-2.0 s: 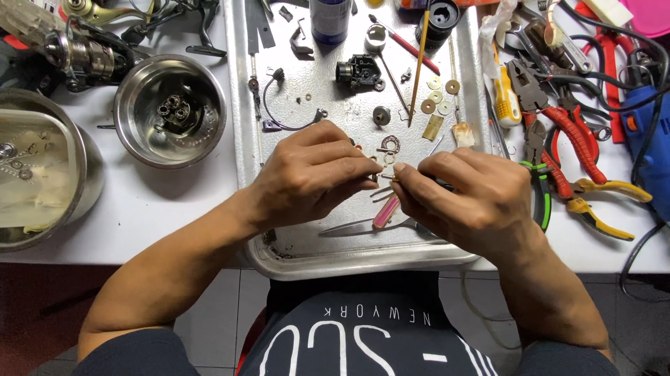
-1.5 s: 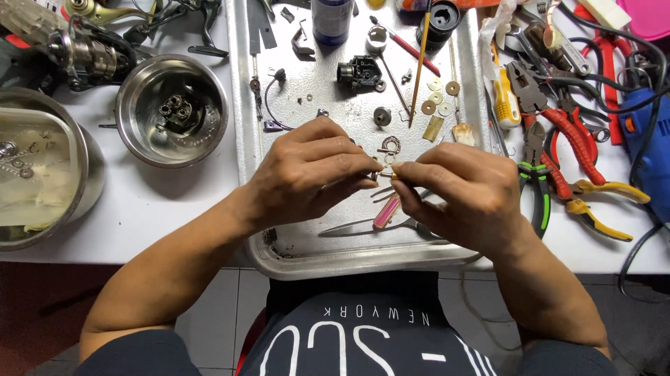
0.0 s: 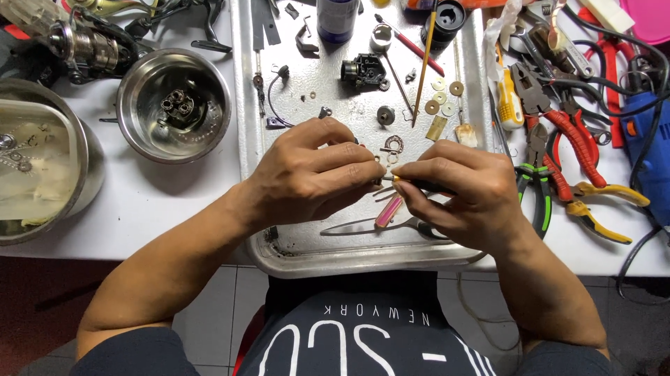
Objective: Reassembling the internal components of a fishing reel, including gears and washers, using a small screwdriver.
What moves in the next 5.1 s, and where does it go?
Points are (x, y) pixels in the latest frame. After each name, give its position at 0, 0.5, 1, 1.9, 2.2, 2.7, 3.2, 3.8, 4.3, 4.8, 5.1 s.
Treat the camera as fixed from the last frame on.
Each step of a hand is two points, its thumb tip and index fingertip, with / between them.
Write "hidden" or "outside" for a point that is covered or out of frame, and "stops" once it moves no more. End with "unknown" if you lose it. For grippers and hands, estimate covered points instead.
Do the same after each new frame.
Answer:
small black and orange screwdriver: (423, 185) (420, 189) (419, 188) (432, 188) (429, 190) (424, 181) (432, 189) (428, 191) (423, 185) (426, 184) (439, 175)
left hand: (380, 177)/(382, 169) (377, 175)/(377, 170) (377, 171)/(374, 166) (379, 180)/(381, 173) (374, 177)/(373, 173) (371, 185)/(372, 176) (374, 172)/(376, 179) (370, 178)/(371, 181) (367, 180)/(368, 186) (366, 178)/(371, 178) (368, 175)/(374, 159)
right hand: (397, 182)/(398, 174) (390, 187)/(395, 180) (389, 184)/(393, 179) (400, 195)/(399, 188) (394, 195)/(394, 190) (418, 176)/(392, 168) (396, 196)/(397, 200) (393, 199)/(392, 199) (400, 186)/(387, 193) (398, 187)/(388, 196) (404, 180)/(402, 168)

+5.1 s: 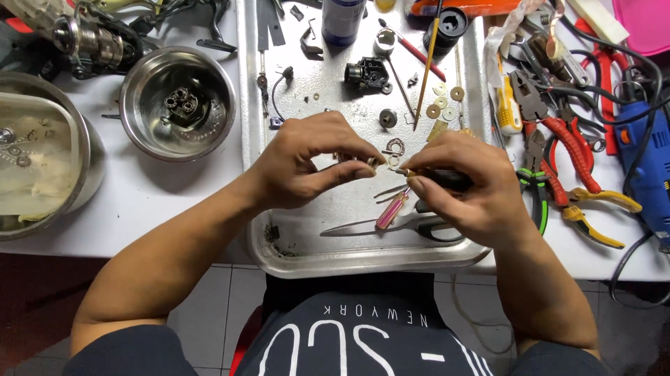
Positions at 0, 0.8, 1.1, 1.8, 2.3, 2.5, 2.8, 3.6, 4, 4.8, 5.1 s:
small black and orange screwdriver: (442, 178) (439, 182) (440, 186) (425, 190) (428, 184) (425, 185) (424, 185) (441, 172) (428, 193) (419, 197) (419, 195)
small brass ring part: (373, 163) (378, 185) (373, 190) (370, 186) (371, 182) (370, 181) (371, 176) (365, 189) (362, 196) stops
left hand: (373, 176)/(379, 161) (370, 184)/(381, 196) (371, 190)/(378, 202) (371, 191)/(370, 191) (372, 186)/(369, 187) (373, 187)/(368, 184) (369, 180)/(370, 183) (361, 190)/(359, 206) (359, 199)/(359, 212) (361, 203)/(361, 205) (361, 202)/(360, 204)
right hand: (408, 181)/(406, 170) (399, 184)/(400, 170) (402, 191)/(406, 175) (393, 188)/(392, 176) (391, 188)/(392, 176) (390, 185)/(389, 180) (391, 180)/(388, 165) (400, 165)/(401, 155) (393, 202)/(388, 192) (382, 210)/(380, 196) (382, 211)/(380, 192)

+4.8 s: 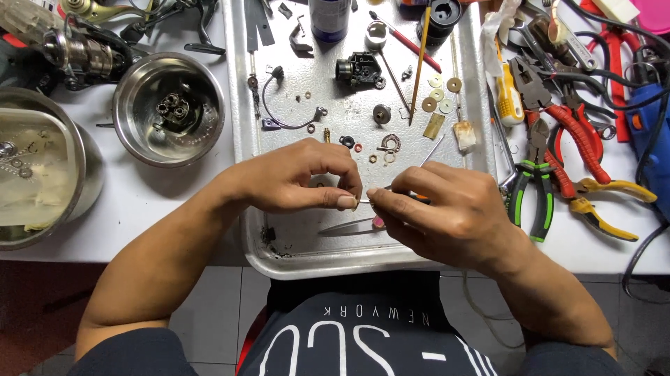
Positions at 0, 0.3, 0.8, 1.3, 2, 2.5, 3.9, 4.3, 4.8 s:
small black and orange screwdriver: (411, 196) (411, 195) (421, 186) (422, 186) (418, 187) (413, 189) (424, 189) (410, 190) (409, 191)
small brass ring part: (355, 202) (354, 199) (353, 190) (360, 190) (362, 187) (356, 189) hidden (355, 196) (355, 191)
left hand: (353, 204)/(354, 205) (352, 203)/(352, 204) (353, 200)/(356, 193) (356, 194)/(361, 193) (357, 186)/(363, 200) (351, 187)/(354, 204) (349, 198)/(348, 203) (353, 205)/(350, 207) (353, 199)/(350, 205)
right hand: (374, 210)/(372, 196) (373, 212)/(371, 192) (379, 195)/(379, 188) (380, 191)/(383, 181) (382, 191)/(381, 178) (384, 196)/(375, 182) (388, 189)/(388, 179) (369, 206)/(370, 186) (368, 207)/(371, 183)

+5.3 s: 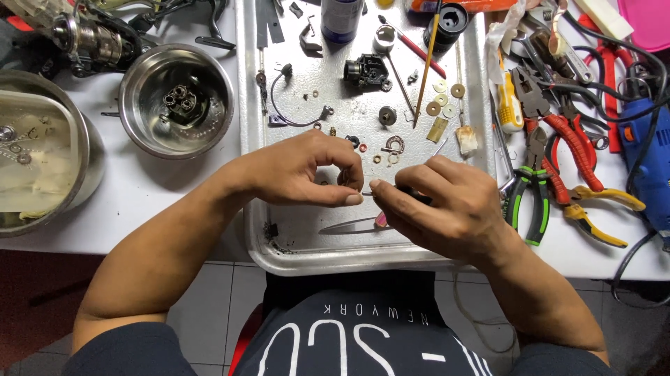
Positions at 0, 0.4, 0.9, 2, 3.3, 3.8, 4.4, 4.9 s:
small brass ring part: (360, 193) (364, 190) (361, 202) (370, 192) (371, 192) (373, 186) (376, 190) (377, 196)
left hand: (359, 202)/(350, 197) (361, 194)/(349, 218) (357, 204)/(351, 227) (366, 198)/(379, 194) (375, 201)/(381, 190) (375, 192)/(379, 187) (374, 190)/(384, 189) (375, 192)/(382, 199)
right hand: (378, 206)/(375, 185) (389, 196)/(375, 185) (390, 201)/(371, 195) (398, 194)/(396, 182) (393, 194)/(389, 190) (399, 189)/(394, 185) (397, 186)/(394, 186) (392, 192)/(393, 194)

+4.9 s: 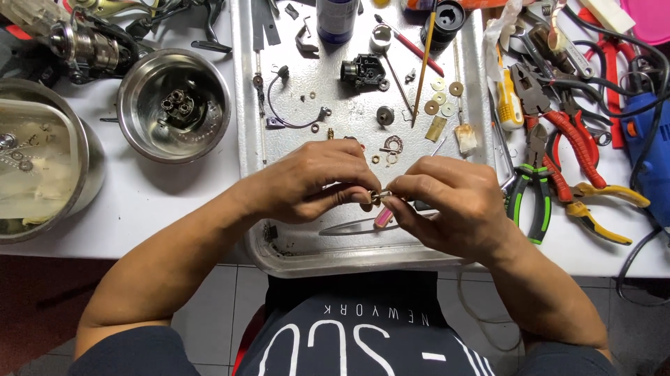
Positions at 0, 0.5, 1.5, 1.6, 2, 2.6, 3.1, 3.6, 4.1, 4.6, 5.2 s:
small brass ring part: (375, 197) (372, 196) (373, 184) (372, 183) (373, 185) (375, 187) (374, 185) (375, 189) (374, 184) (374, 187) (373, 190)
left hand: (373, 193)/(380, 200) (368, 192)/(376, 206) (374, 187)/(376, 184) (375, 189)/(376, 184) (374, 191)/(376, 183) (374, 192)/(377, 185) (375, 191)/(376, 186) (374, 192)/(376, 187) (375, 188)/(376, 184) (376, 188)/(376, 186) (373, 194)/(372, 190)
right hand: (389, 193)/(391, 195) (391, 192)/(393, 194) (391, 182)/(384, 180) (391, 181)/(387, 176) (391, 186)/(388, 181) (394, 185)/(385, 183) (392, 186)/(388, 183) (392, 192)/(389, 192) (393, 184)/(392, 187) (392, 188)/(390, 190) (398, 195)/(397, 195)

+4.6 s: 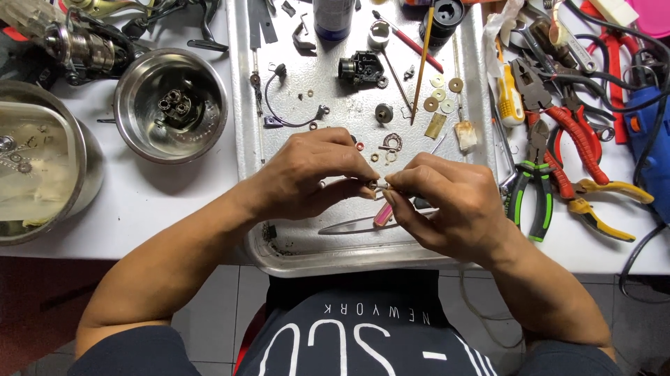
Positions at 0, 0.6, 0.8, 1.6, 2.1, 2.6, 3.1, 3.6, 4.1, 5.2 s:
small black and orange screwdriver: (415, 196) (425, 191) (423, 187) (414, 187) (420, 184) (418, 187) (451, 158) (438, 150) (457, 135) (446, 134)
small brass ring part: (373, 186) (371, 189) (371, 186) (372, 186) (375, 180) (373, 180) (359, 157) hidden hidden hidden
left hand: (374, 187)/(374, 185) (371, 193)/(371, 189) (373, 192)/(371, 185) (370, 189)/(370, 182) (366, 177)/(377, 174) (365, 177)/(379, 173) (358, 166)/(364, 154) (301, 166)/(308, 155) (317, 163)/(312, 154) (315, 163)/(313, 152)
right hand: (391, 187)/(388, 189) (397, 194)/(395, 194) (394, 186)/(391, 179) (392, 182)/(388, 182) (394, 179)/(395, 176) (393, 179)/(394, 179) (423, 148)/(425, 143) (409, 139)/(416, 137) (430, 118)/(434, 117) (420, 122)/(426, 116)

